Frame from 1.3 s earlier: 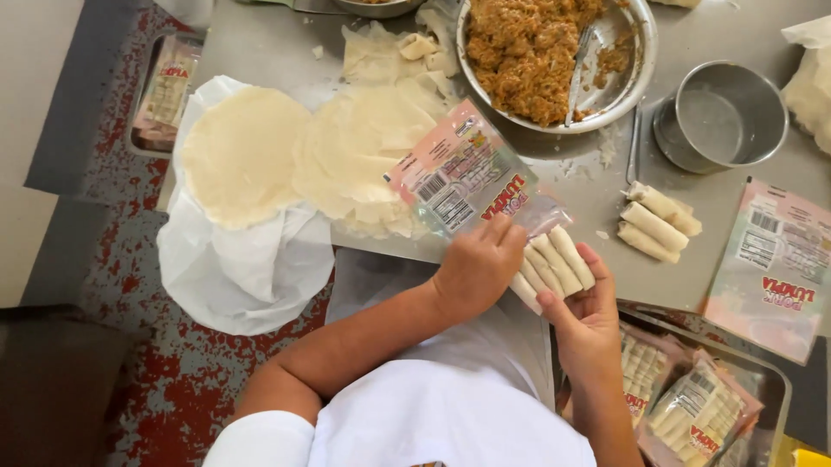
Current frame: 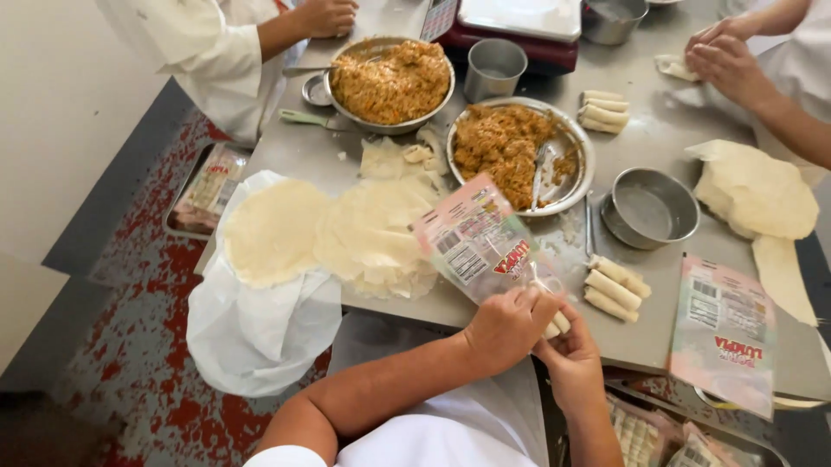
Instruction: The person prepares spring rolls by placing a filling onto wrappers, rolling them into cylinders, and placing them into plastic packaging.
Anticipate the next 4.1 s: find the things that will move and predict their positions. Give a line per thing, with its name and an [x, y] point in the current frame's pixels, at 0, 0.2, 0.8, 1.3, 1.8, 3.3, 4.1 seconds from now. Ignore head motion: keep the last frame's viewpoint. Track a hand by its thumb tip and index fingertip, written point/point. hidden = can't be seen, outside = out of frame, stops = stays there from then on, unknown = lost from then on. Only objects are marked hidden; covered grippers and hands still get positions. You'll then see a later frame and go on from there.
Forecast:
pink printed lumpia pouch: [486, 246] [503, 249] [485, 252] [484, 256] [477, 258] [538, 272] [517, 314]
bunch of spring rolls: [548, 311] [559, 294] [532, 287] [511, 279] [485, 267] [531, 247] [504, 286]
left hand: [552, 302]/[554, 300] [546, 322]/[546, 323] [571, 318]/[576, 320] [566, 328]/[573, 328] [544, 328]/[555, 324] [536, 352]/[568, 337] [518, 248]/[500, 242]
right hand: [532, 338]/[553, 300] [559, 324]/[580, 285] [532, 314]/[554, 266] [523, 310]/[541, 257] [536, 306]/[548, 270] [495, 307]/[498, 275] [519, 354]/[511, 337]

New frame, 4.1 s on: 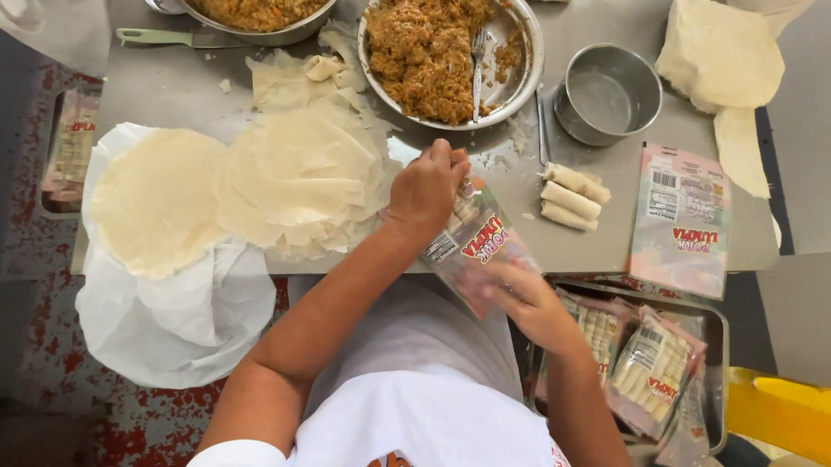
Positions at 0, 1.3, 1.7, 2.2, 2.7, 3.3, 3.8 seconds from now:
pink printed lumpia pouch: [475, 240] [464, 212] [462, 217] [480, 219] [477, 222] [481, 224] [471, 221]
bunch of spring rolls: [457, 211] [435, 202] [436, 206] [457, 202] [451, 201] [460, 200] [448, 194]
single spring roll: [570, 201] [658, 108] hidden hidden hidden hidden hidden
left hand: [467, 165]/[446, 162] [530, 256]/[534, 273] [545, 262]/[546, 267] [451, 216]/[431, 165] [452, 221]/[430, 162] [454, 197]/[445, 154] [466, 253]/[477, 209]
right hand: [479, 288]/[469, 272] [679, 125]/[694, 112] [569, 307]/[573, 304] [512, 250]/[523, 222] [502, 245]/[503, 215] [493, 241]/[489, 214] [541, 263]/[502, 244]

